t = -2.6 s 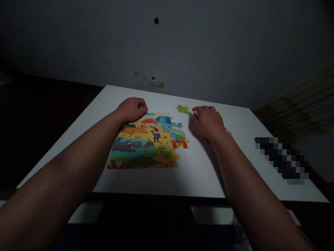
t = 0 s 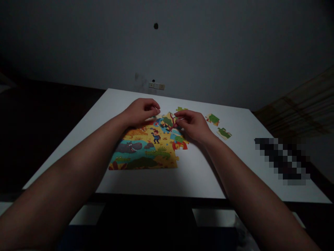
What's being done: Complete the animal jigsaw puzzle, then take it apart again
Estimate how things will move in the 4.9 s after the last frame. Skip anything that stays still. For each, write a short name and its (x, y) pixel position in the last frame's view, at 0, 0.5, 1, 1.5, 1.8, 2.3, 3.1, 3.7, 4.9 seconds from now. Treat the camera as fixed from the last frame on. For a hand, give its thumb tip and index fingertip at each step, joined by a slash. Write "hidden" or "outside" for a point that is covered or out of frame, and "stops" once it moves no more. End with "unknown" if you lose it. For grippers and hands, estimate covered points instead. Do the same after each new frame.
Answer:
tree trunk puzzle piece: (168, 121) (139, 114) (131, 113) (133, 116) (132, 117) (131, 114) (136, 107) (136, 108) (138, 110)
left hand: (161, 114)/(159, 112) (140, 113)/(138, 110) (130, 113)/(132, 109) (131, 115)/(134, 113) (131, 115)/(134, 113) (130, 113)/(132, 111) (134, 109)/(135, 101) (137, 110)/(133, 107) (137, 105)/(135, 108)
right hand: (174, 121)/(172, 116) (175, 116)/(176, 115) (175, 120)/(175, 118) (174, 121)/(174, 119) (174, 122)/(173, 121) (174, 123)/(173, 122) (174, 123)/(172, 123) (175, 123)/(172, 123) (176, 119)/(171, 120)

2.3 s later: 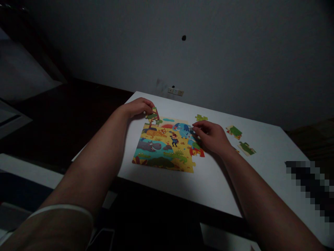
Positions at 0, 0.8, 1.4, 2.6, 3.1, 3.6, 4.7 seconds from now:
tree trunk puzzle piece: (153, 114) (158, 109) (158, 110) (161, 112) (163, 112) (163, 110) (194, 128)
left hand: (152, 113)/(154, 112) (156, 110)/(158, 103) (159, 112)/(155, 109) (160, 107)/(156, 110) (163, 107)/(159, 110) (166, 106)/(163, 105) (195, 118)/(191, 115)
right hand: (192, 128)/(191, 128) (192, 129)/(190, 129) (193, 129)/(190, 129) (195, 125)/(189, 126) (193, 141)/(192, 134) (192, 145)/(188, 135) (191, 125)/(192, 114)

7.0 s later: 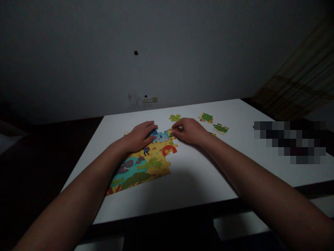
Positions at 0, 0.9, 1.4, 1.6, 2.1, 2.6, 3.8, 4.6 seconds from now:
green treetop puzzle piece: (207, 117) (207, 117) (207, 117) (206, 116) (203, 113) (188, 129) (185, 127) (177, 128)
left hand: (156, 137)/(158, 128) (166, 155)/(171, 139) (168, 150)/(173, 139) (168, 150)/(173, 138) (168, 151)/(173, 138) (167, 151)/(173, 138) (168, 151)/(173, 138) (158, 138)/(157, 128)
right hand: (172, 132)/(171, 130) (189, 119)/(185, 117) (208, 113)/(207, 113) (200, 120)/(204, 119) (202, 109)/(205, 111) (191, 127)/(194, 128) (188, 127)/(186, 121) (180, 125)/(179, 120)

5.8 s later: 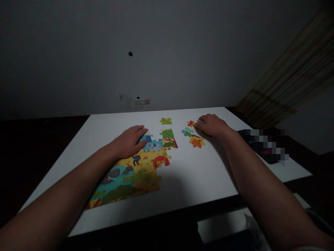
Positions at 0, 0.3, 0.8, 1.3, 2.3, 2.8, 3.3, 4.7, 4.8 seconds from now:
lion face puzzle piece: (192, 124) (193, 124) (192, 124) (187, 124) (178, 140) (164, 146) (163, 146) (161, 154) (162, 155)
partly assembled animal puzzle: (127, 167) (127, 167) (127, 167) (127, 167) (126, 158) stops
left hand: (148, 141)/(148, 131) (164, 156)/(170, 140) (167, 162)/(173, 144) (148, 139)/(147, 129) (142, 132)/(140, 124) (139, 130)/(137, 123) stops
right hand: (196, 124)/(198, 126) (193, 128)/(196, 126) (195, 130)/(191, 119) (187, 125)/(187, 123) (180, 142)/(174, 136) (163, 146)/(160, 140) (164, 148)/(176, 145) (160, 151)/(160, 147) (161, 151)/(161, 150)

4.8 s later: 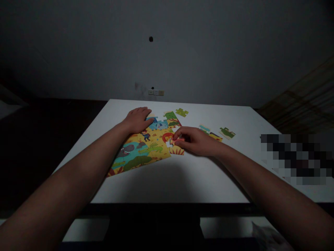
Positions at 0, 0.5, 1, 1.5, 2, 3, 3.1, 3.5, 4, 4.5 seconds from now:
lion face puzzle piece: (176, 146) (174, 147) (174, 147) (174, 147) (175, 147) (175, 153) stops
orange lion body puzzle piece: (216, 137) (216, 137) (216, 137) (216, 137) (216, 137) (216, 137) (216, 137) (214, 138) (212, 139) (205, 132)
left hand: (153, 119)/(151, 112) (153, 119)/(151, 112) (154, 119)/(152, 112) (154, 119)/(153, 112) (154, 118)/(152, 112) (154, 119)/(152, 112) (154, 119)/(153, 112) (154, 119)/(151, 111) (157, 123)/(155, 114) (160, 125)/(158, 116)
right hand: (174, 143)/(174, 141) (171, 143)/(167, 145) (175, 159)/(165, 145) (178, 157)/(168, 148) (177, 155)/(168, 151) (180, 153)/(167, 147) (180, 154)/(168, 148) (195, 134)/(186, 131) (211, 142)/(215, 137) (203, 131)/(202, 121)

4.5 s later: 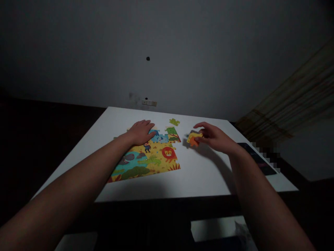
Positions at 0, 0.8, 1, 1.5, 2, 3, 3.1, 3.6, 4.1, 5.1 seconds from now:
orange lion body puzzle piece: (194, 139) (180, 148) (179, 146) (180, 150) (181, 149) (181, 149) (181, 149) (186, 151) hidden hidden
dark green puzzle piece: (211, 140) (211, 140) (211, 140) hidden hidden (202, 145) (189, 143) (183, 144) (178, 145) (177, 145)
left hand: (155, 133)/(153, 125) (152, 129)/(151, 123) (152, 129)/(150, 123) (152, 130)/(151, 123) (152, 129)/(151, 123) (153, 130)/(151, 123) (153, 130)/(152, 124) (152, 130)/(151, 123) (146, 125)/(145, 120) (146, 126)/(145, 120)
right hand: (193, 138)/(191, 130) (180, 146)/(179, 144) (179, 144)/(178, 143) (178, 145)/(180, 139) unknown

